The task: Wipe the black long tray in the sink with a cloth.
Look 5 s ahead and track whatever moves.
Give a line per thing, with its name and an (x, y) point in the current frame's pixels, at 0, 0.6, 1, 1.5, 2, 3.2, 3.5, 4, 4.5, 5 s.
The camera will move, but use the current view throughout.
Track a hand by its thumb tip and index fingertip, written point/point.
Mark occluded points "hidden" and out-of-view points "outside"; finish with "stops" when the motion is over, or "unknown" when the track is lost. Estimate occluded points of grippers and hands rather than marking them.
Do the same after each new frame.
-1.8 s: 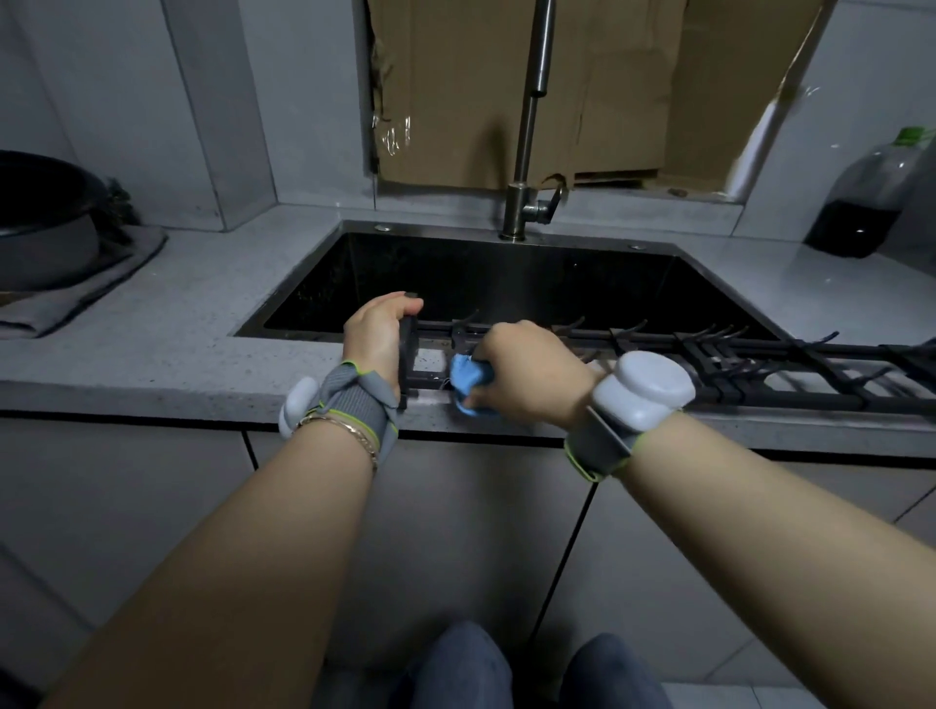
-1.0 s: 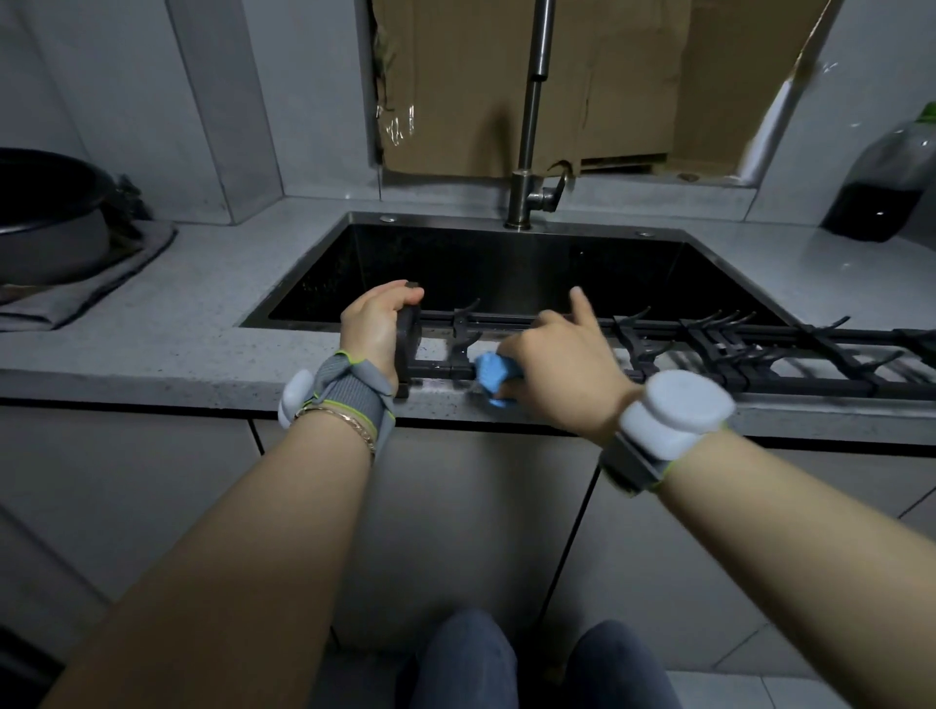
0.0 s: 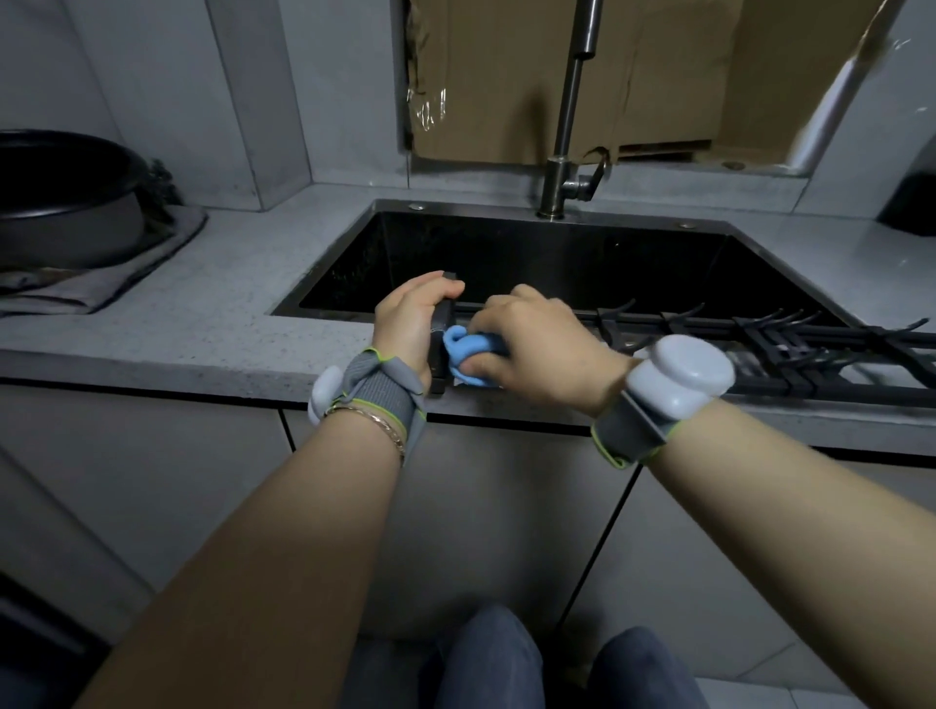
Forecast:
blue cloth: (469, 355) (450, 356) (453, 355) (509, 309) (496, 337) (507, 342) (516, 307) (527, 351) (493, 294) (495, 300)
right hand: (456, 355)/(463, 339) (444, 348)/(447, 342) (445, 350)/(456, 342) (502, 301)/(499, 288) (478, 338)/(485, 325) (497, 338)/(496, 328) (499, 293)/(509, 304) (542, 362)/(525, 360) (499, 269)/(490, 269) (506, 309)/(509, 289)

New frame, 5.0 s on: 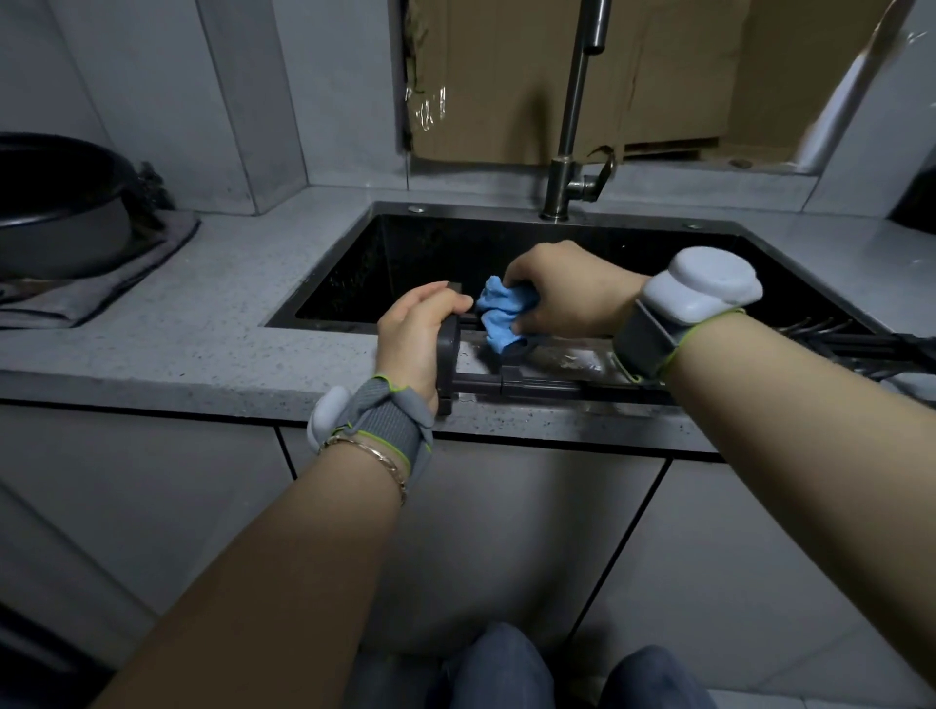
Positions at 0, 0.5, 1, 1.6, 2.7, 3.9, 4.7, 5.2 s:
blue cloth: (505, 310) (502, 312) (498, 312) (470, 322) (525, 308) (476, 310) (466, 344) (487, 294)
left hand: (469, 300)/(460, 284) (474, 297)/(466, 284) (484, 296)/(470, 283) (483, 289)/(449, 282) (476, 288)/(428, 279) (482, 293)/(433, 281) (461, 292)/(450, 292) (471, 266)/(451, 313)
right hand: (517, 319)/(519, 297) (521, 315)/(512, 306) (515, 312)/(517, 304) (468, 325)/(476, 313) (544, 315)/(536, 324) (477, 318)/(488, 304) (476, 353)/(463, 354) (518, 259)/(491, 256)

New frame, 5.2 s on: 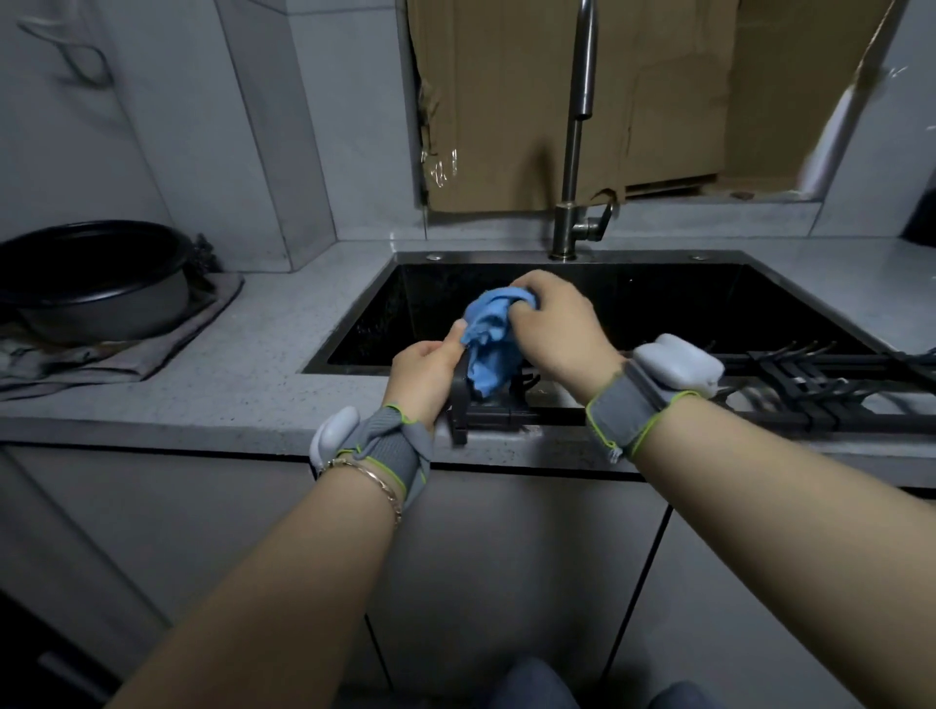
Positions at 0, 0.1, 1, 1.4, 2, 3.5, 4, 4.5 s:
blue cloth: (493, 338) (469, 332) (450, 321) (476, 348) (559, 213) hidden hidden (578, 277)
left hand: (477, 314)/(463, 355) (470, 341)/(462, 365) (457, 340)/(461, 339) (445, 325)/(449, 329) (538, 158)/(590, 234) (579, 259)/(586, 264) unknown
right hand: (518, 306)/(494, 305) (488, 338)/(477, 345) (474, 326)/(439, 312) (496, 344)/(472, 347) (593, 191)/(572, 151) (604, 256)/(601, 265) (622, 246)/(604, 227) (575, 285)/(583, 265)

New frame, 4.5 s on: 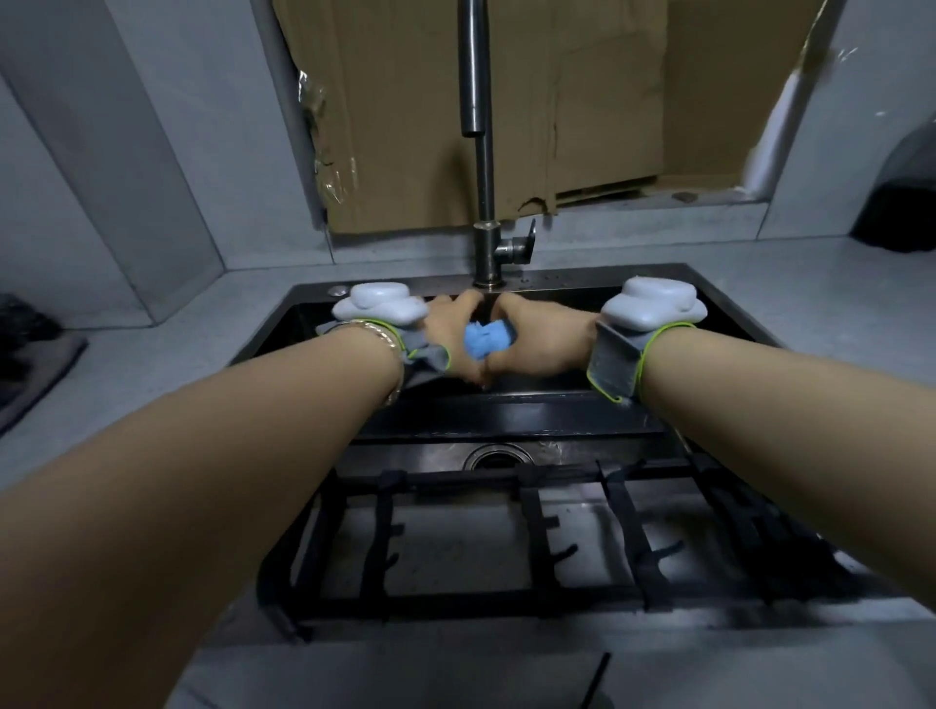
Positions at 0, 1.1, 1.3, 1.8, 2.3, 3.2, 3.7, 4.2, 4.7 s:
blue cloth: (487, 339) (327, 465) (283, 480) (301, 463) (275, 507) (314, 514) (294, 606) (355, 635) (456, 494)
long black rack tray: (731, 529) (731, 529) (710, 509) (708, 517) (705, 535) (709, 537) (717, 525) (737, 531) (759, 499)
left hand: (472, 375)/(468, 321) (309, 439)/(277, 508) (285, 453)/(305, 488) (264, 430)/(290, 487) (287, 535)/(255, 573) (279, 544)/(275, 547) (330, 504)/(310, 542) (323, 482)/(314, 533) (348, 455)/(319, 498)
right hand: (478, 361)/(490, 325) (328, 452)/(324, 461) (280, 479)/(265, 481) (298, 459)/(281, 456) (263, 524)/(258, 499) (304, 482)/(290, 467) (325, 683)/(295, 650) (425, 616)/(382, 593) (523, 455)/(470, 440)

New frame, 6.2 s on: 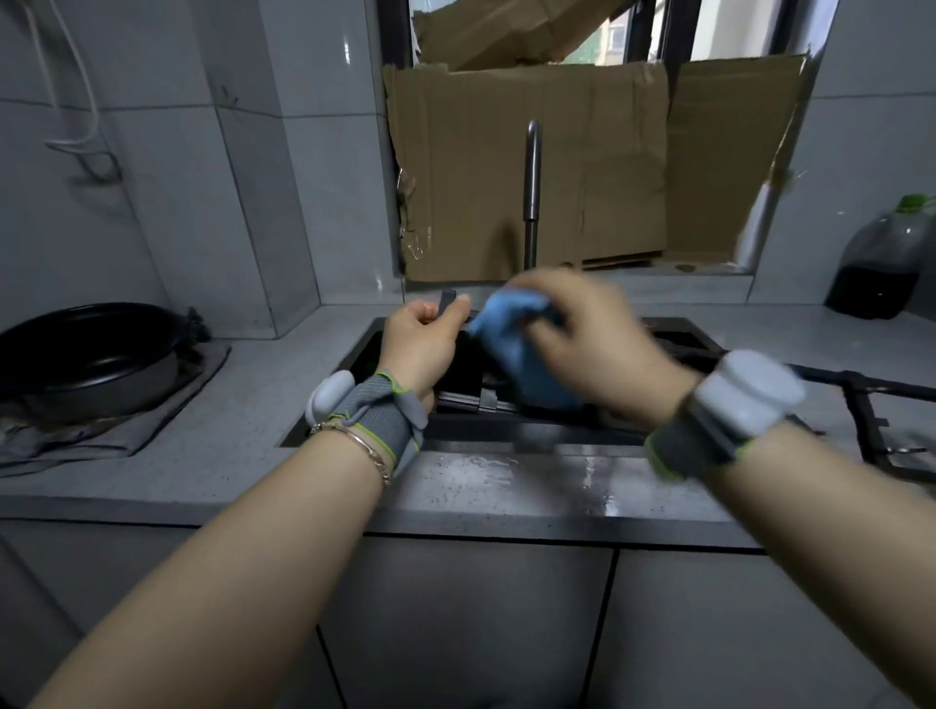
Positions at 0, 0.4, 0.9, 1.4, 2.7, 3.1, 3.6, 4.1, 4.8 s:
blue cloth: (519, 342) (553, 360) (637, 352) (606, 366) (593, 442) (591, 475) (519, 417) (425, 435) (450, 387)
long black rack tray: (724, 401) (744, 398) (727, 412) (705, 410) (691, 437) (679, 458) (669, 458) (647, 456) (642, 454)
left hand: (467, 293)/(453, 317) (471, 316)/(453, 317) (450, 327)/(436, 338) (430, 343)/(419, 348) (410, 395)/(425, 439) (405, 432)/(387, 482) (409, 399)/(405, 396) (399, 431)/(421, 415) (395, 408)/(403, 439)
right hand: (539, 321)/(505, 304) (575, 352)/(545, 336) (619, 352)/(622, 341) (589, 353)/(601, 352) (609, 420)/(598, 422) (604, 445)/(594, 464) (503, 366)/(510, 352) (434, 407)/(411, 409) (465, 369)/(468, 356)

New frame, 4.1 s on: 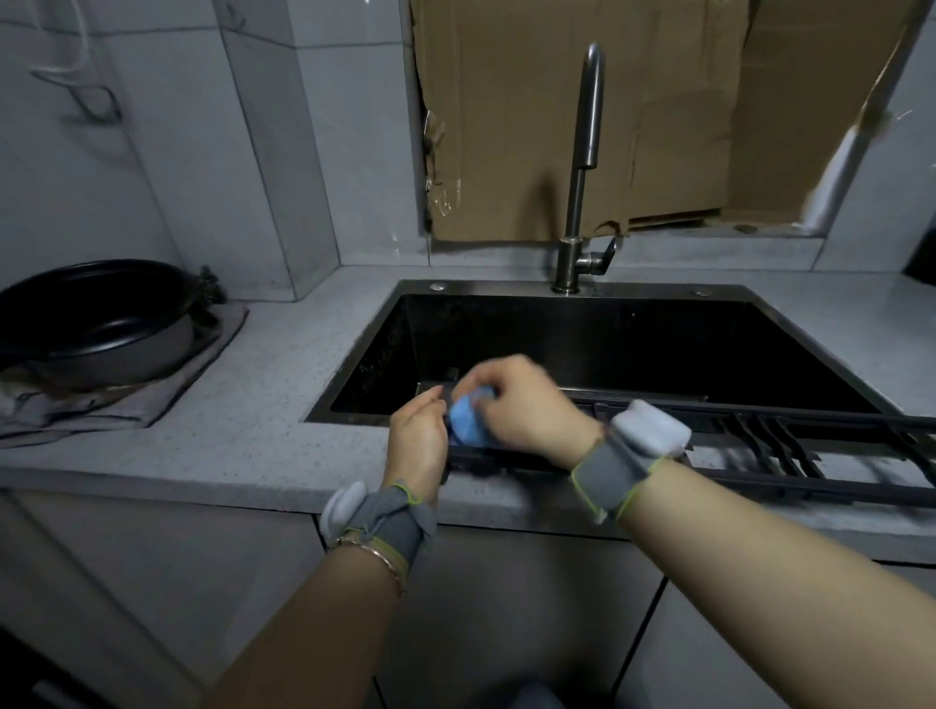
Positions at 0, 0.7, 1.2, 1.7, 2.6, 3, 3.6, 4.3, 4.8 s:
blue cloth: (469, 418) (497, 363) (462, 382) (643, 399) (576, 406) (637, 420) (720, 398) (579, 473) (576, 470)
long black rack tray: (731, 450) (736, 451) (731, 453) (757, 450) (771, 453) (764, 450) (760, 448) (754, 448) (748, 447)
left hand: (437, 410)/(461, 392) (435, 385)/(445, 422) (446, 393)/(443, 390) (441, 395)/(439, 395) (492, 397)/(459, 390) (487, 397)/(455, 393) (483, 393)/(450, 391) (464, 385)/(454, 357) (463, 385)/(456, 360)
right hand: (481, 386)/(453, 388) (514, 342)/(518, 327) (473, 374)/(459, 371) (640, 390)/(646, 356) (571, 403)/(568, 390) (610, 383)/(618, 411) (739, 359)/(726, 351) (579, 468)/(565, 445) (603, 488)/(578, 467)

